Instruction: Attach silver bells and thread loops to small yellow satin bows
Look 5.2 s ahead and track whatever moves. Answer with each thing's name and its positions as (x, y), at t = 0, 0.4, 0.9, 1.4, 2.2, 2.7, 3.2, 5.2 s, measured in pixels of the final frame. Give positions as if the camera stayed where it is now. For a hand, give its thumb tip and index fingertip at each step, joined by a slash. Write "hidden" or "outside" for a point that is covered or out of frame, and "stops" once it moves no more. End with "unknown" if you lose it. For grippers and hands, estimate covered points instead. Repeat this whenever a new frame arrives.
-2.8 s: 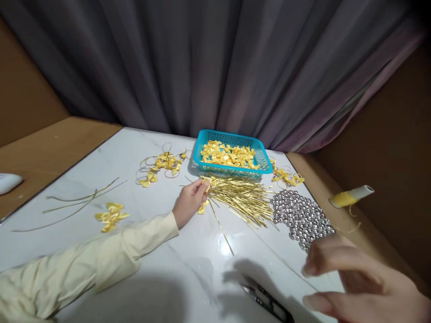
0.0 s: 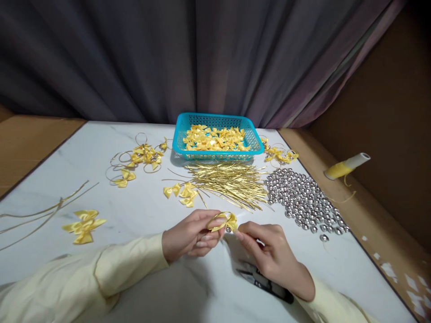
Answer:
yellow satin bow with loop and bell: (226, 222) (227, 222) (226, 224) (229, 220) (230, 221) (229, 221) (227, 218) (228, 239)
left hand: (226, 219)/(220, 232) (226, 221)/(218, 230) (226, 223)/(209, 229) (227, 217)/(220, 229) (229, 219)/(220, 228) (229, 219)/(221, 228) (226, 213)/(221, 228) (225, 241)/(211, 248)
right hand: (241, 236)/(240, 249) (239, 234)/(239, 249) (238, 236)/(243, 253) (238, 234)/(241, 249) (239, 230)/(245, 249) (236, 230)/(241, 248) (236, 228)/(238, 244) (388, 178)/(386, 202)

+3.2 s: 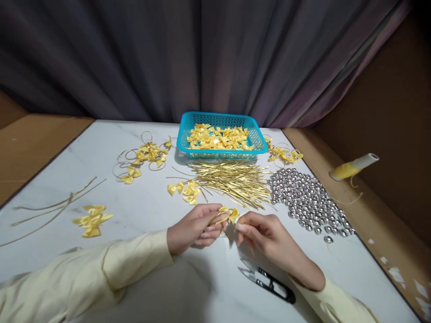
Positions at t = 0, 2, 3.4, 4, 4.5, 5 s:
yellow satin bow with loop and bell: (229, 215) (230, 236) (234, 233) (232, 229) (230, 235) (231, 231)
left hand: (228, 211)/(223, 226) (227, 238)/(213, 244) (231, 233)/(215, 244) (231, 228)/(217, 244) (229, 229)/(227, 235) (233, 236)/(223, 232)
right hand: (238, 226)/(240, 242) (396, 178)/(393, 203) (235, 237)/(242, 234) (233, 235)/(235, 241) (234, 236)/(236, 243) (236, 236)/(241, 241)

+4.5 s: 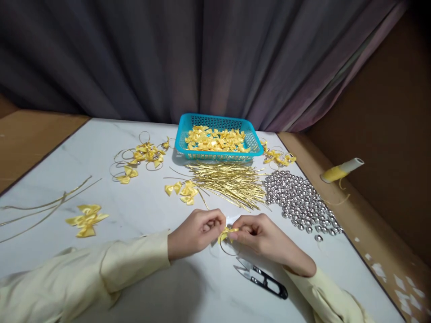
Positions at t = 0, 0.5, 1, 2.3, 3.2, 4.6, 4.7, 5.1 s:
needle with yellow thread: hidden hidden hidden hidden hidden hidden (244, 214) (236, 223)
left hand: (226, 228)/(224, 234) (230, 234)/(220, 230) (224, 233)/(219, 237) (233, 229)/(232, 232) (241, 242)/(236, 235) (234, 227)/(232, 225) (233, 226)/(232, 220) (231, 225)/(230, 216)
right hand: (231, 234)/(233, 241) (233, 234)/(238, 239) (232, 237)/(239, 242) (236, 241)/(244, 244) (238, 244)/(245, 247) (239, 218)/(239, 221) (246, 211)/(248, 207) (237, 219)/(245, 223)

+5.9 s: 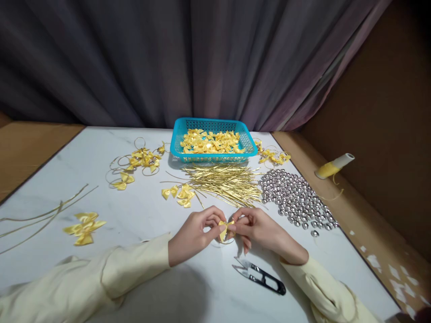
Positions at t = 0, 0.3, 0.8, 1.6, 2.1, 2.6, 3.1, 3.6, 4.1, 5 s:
yellow satin bow with loop and bell: (225, 229) (225, 229) (225, 226) (225, 227) (224, 224) (224, 215) (225, 212) (225, 211) (227, 213) (226, 215)
needle with yellow thread: hidden hidden (241, 210) (324, 181) (288, 173) hidden hidden hidden hidden hidden
left hand: (227, 225)/(227, 225) (228, 226)/(228, 225) (226, 224)/(225, 223) (225, 225)/(222, 222) (226, 221)/(220, 219) (225, 214)/(218, 209) (225, 210)/(218, 206) (224, 209)/(218, 206) (225, 212)/(220, 208) (226, 213)/(220, 210)
right hand: (228, 226)/(233, 227) (229, 227)/(233, 228) (246, 209)/(242, 214) (342, 181)/(333, 182) (304, 184)/(292, 176) (232, 222)/(234, 233) (234, 226)/(234, 236) (233, 224)/(232, 236) (236, 228)/(236, 237) (232, 228)/(233, 240)

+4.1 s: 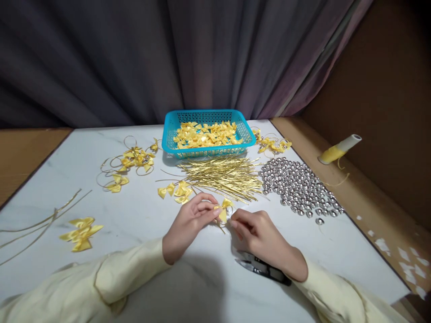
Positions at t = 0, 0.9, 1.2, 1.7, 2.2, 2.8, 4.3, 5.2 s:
left hand: (222, 209)/(217, 205) (223, 210)/(216, 207) (222, 210)/(218, 206) (222, 213)/(220, 207) (221, 210)/(220, 204) (221, 211)/(220, 206) (224, 224)/(221, 216) (223, 214)/(218, 212)
right hand: (236, 223)/(236, 233) (230, 225)/(232, 237) (229, 224)/(231, 237) (229, 224)/(233, 239) (228, 224)/(232, 239) (231, 227)/(236, 242) (231, 233)/(232, 243) (230, 229)/(235, 241)

